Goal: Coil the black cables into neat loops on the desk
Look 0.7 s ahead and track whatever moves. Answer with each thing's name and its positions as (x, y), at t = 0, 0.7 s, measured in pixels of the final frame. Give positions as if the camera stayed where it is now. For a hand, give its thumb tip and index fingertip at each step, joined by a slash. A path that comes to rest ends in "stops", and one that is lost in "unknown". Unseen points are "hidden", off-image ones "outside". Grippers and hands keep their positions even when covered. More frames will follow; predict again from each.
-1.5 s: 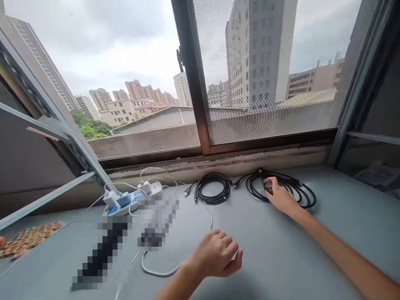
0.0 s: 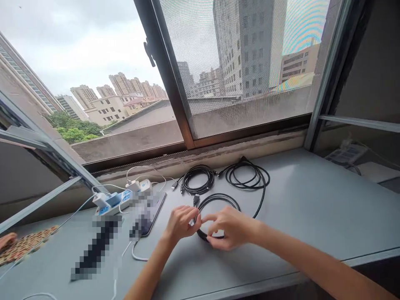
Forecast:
right hand: (210, 238)/(212, 242) (263, 173)/(261, 170)

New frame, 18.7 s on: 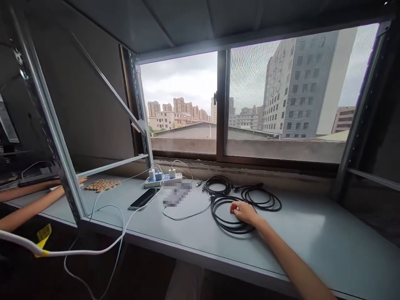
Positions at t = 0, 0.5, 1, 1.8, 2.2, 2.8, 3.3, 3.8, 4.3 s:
thick black HDMI cable: (231, 215) (231, 215) (231, 215) (228, 204) (231, 164) (218, 167) (214, 162) (215, 164) (227, 156)
right hand: (230, 211)/(232, 211) (236, 212)/(231, 215) (236, 207)/(232, 212) (257, 197)/(254, 198) (251, 203)/(248, 206) (247, 197)/(245, 197) (216, 140)/(219, 155) (231, 141)/(230, 151) (272, 139)/(268, 146)

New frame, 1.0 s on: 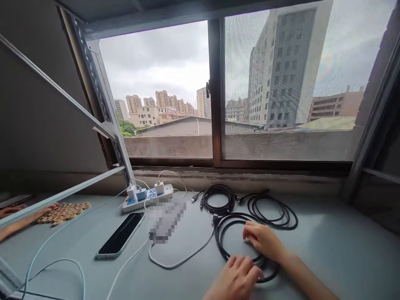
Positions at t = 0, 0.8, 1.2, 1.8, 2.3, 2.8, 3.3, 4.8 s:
thick black HDMI cable: (244, 243) (244, 239) (250, 189) (226, 189) (221, 182) (223, 185) (240, 173) (212, 179)
left hand: outside/(254, 271) (254, 264)/(240, 266) (232, 163)/(231, 183) (228, 160)/(234, 168) (232, 167)/(237, 160) (224, 169)/(226, 157) (192, 154)/(195, 145) (217, 164)/(225, 177)
right hand: (250, 233)/(245, 241) (274, 217)/(269, 217) (266, 224)/(262, 226) (261, 217)/(258, 217) (226, 154)/(230, 175) (248, 155)/(247, 169) (320, 151)/(310, 161) (215, 186)/(213, 168)

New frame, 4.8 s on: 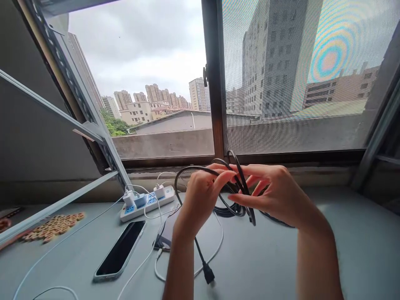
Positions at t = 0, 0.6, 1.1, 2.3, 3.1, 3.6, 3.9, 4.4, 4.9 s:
thick black HDMI cable: (222, 183) (261, 166) (249, 167) (270, 165) (239, 154) (238, 164) (238, 173) (235, 177) (241, 177)
left hand: (233, 169)/(241, 181) (221, 163)/(207, 142) (222, 156)/(221, 178) (249, 169)/(248, 188) (224, 153)/(223, 160) (219, 152)/(221, 161) (226, 155)/(221, 168) (213, 151)/(209, 176) (216, 149)/(214, 173)
right hand: (231, 196)/(225, 172) (276, 150)/(275, 135) (261, 154)/(265, 137) (297, 138)/(293, 128) (264, 138)/(262, 129) (250, 146)/(249, 132) (250, 149)/(245, 143) (239, 157)/(238, 146) (243, 153)/(239, 146)

